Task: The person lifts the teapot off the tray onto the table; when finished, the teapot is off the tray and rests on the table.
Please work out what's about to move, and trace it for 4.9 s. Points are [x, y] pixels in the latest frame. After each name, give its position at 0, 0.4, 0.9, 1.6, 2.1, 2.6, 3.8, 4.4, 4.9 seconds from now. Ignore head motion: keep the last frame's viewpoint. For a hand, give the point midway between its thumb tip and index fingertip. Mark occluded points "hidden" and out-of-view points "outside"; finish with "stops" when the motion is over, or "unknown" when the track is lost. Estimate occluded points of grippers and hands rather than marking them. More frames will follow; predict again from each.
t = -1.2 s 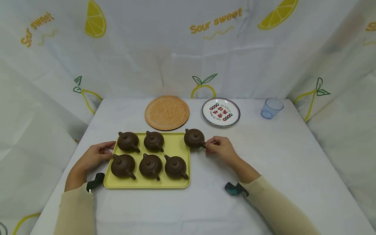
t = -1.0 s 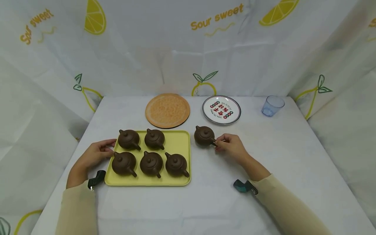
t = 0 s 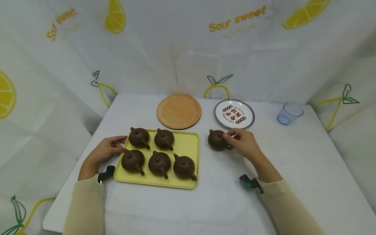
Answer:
brown clay teapot: [184, 167] [184, 167] [184, 167] [187, 167] [196, 160] [213, 144] [249, 140] stops
right hand: [228, 138] [203, 156] [197, 178] [202, 177] [213, 168] [231, 152] [266, 149] [263, 149] [269, 142]

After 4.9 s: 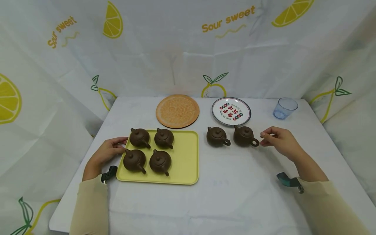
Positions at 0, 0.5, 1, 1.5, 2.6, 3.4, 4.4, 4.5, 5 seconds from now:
brown clay teapot: [160, 161] [160, 161] [160, 161] [160, 161] [162, 161] [183, 151] [232, 129] [237, 128] [262, 130]
right hand: [265, 136] [225, 140] [185, 164] [171, 174] [178, 168] [202, 156] [253, 136] [258, 135] [282, 138]

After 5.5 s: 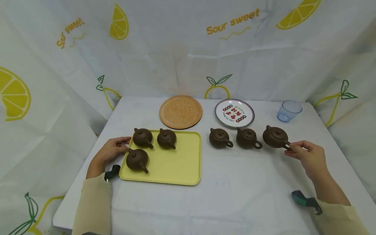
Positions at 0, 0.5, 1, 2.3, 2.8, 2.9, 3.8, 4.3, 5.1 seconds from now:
brown clay teapot: [167, 138] [167, 138] [167, 138] [167, 138] [167, 138] [167, 138] [167, 138] [168, 139] [186, 143]
right hand: [295, 146] [293, 148] [292, 149] [218, 139] [183, 144] [179, 144] [178, 145] [180, 145] [203, 149]

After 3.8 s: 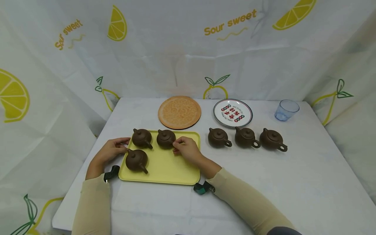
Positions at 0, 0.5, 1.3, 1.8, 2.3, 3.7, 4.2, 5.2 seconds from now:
brown clay teapot: [166, 138] [167, 139] [185, 142] [203, 150] [212, 158] [216, 163] stops
right hand: [178, 144] [179, 145] [202, 149] [221, 158] [231, 166] [235, 170] [220, 159] [150, 170]

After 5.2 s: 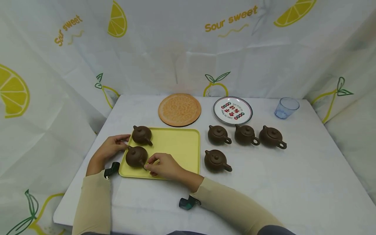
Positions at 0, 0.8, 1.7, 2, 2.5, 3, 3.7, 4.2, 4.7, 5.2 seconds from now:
brown clay teapot: [136, 157] [137, 157] [141, 155] [146, 151] [162, 150] [183, 147] [216, 144] [237, 151] [245, 159] [246, 161]
right hand: [150, 167] [148, 165] [152, 162] [159, 160] [176, 158] [200, 155] [235, 154] [256, 162] [263, 169] [265, 170]

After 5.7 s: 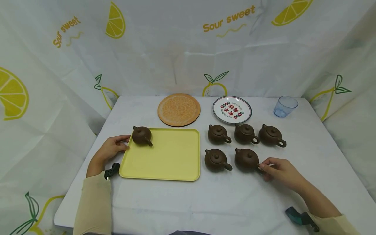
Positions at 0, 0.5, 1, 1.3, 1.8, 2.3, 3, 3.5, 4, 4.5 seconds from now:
brown clay teapot: [142, 135] [142, 135] [142, 135] [142, 135] [142, 135] [142, 135] [141, 135] [141, 138] [145, 138] [164, 139]
right hand: [266, 167] [251, 151] [230, 146] [212, 146] [175, 150] [158, 143] [150, 144] [153, 146] [158, 145] [180, 146]

